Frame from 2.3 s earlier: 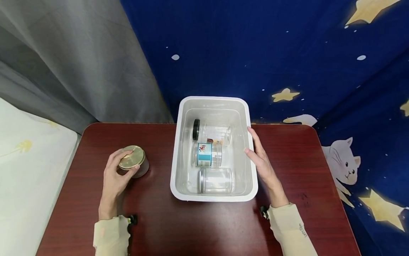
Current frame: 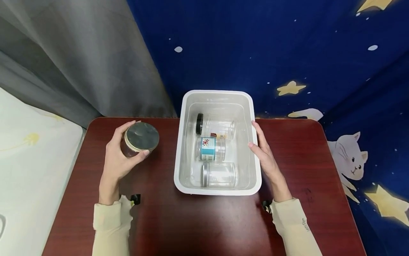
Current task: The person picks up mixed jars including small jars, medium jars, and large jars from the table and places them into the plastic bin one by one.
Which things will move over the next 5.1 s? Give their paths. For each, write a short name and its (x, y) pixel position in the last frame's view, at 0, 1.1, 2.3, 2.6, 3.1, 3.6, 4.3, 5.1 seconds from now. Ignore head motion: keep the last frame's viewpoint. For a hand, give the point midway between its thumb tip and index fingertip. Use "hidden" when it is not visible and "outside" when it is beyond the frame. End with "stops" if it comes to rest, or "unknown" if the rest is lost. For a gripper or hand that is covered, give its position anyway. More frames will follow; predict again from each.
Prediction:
clear jar with gold lid: (140, 139) (151, 130) (177, 115) (184, 114) (195, 115) (204, 118) (213, 125) (216, 129)
left hand: (137, 137) (149, 125) (180, 112) (186, 111) (198, 113) (206, 117) (216, 126) (220, 130)

